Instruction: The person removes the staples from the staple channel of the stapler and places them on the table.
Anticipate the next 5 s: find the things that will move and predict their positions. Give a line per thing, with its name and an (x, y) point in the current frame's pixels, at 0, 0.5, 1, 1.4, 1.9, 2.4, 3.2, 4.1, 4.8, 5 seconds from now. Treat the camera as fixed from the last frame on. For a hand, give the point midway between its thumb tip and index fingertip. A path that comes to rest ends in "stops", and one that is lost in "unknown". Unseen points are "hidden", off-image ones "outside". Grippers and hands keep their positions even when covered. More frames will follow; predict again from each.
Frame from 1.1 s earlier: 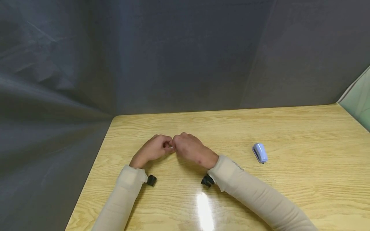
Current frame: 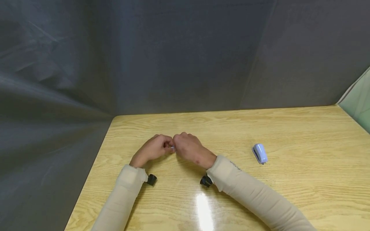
small pink stapler: (173, 150) (174, 150) (175, 150) (174, 150) (176, 151) (178, 150) (182, 149) stops
right hand: (182, 147) (182, 147) (182, 148) (181, 149) (179, 148) (183, 156) (184, 171) (184, 170) (184, 172) (181, 172)

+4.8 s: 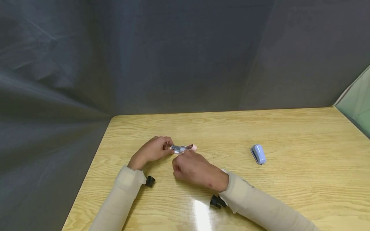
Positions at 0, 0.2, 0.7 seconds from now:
right hand: (183, 173) (180, 173) (193, 171)

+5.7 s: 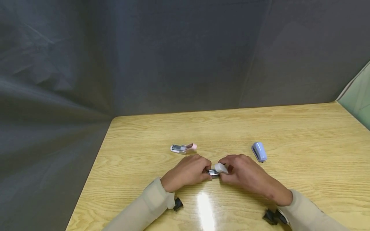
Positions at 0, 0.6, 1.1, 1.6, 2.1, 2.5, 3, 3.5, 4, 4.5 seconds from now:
right hand: (224, 172) (227, 170) (230, 168) (233, 167) (232, 159) (227, 163) (223, 166) (221, 169) (221, 172) (221, 172)

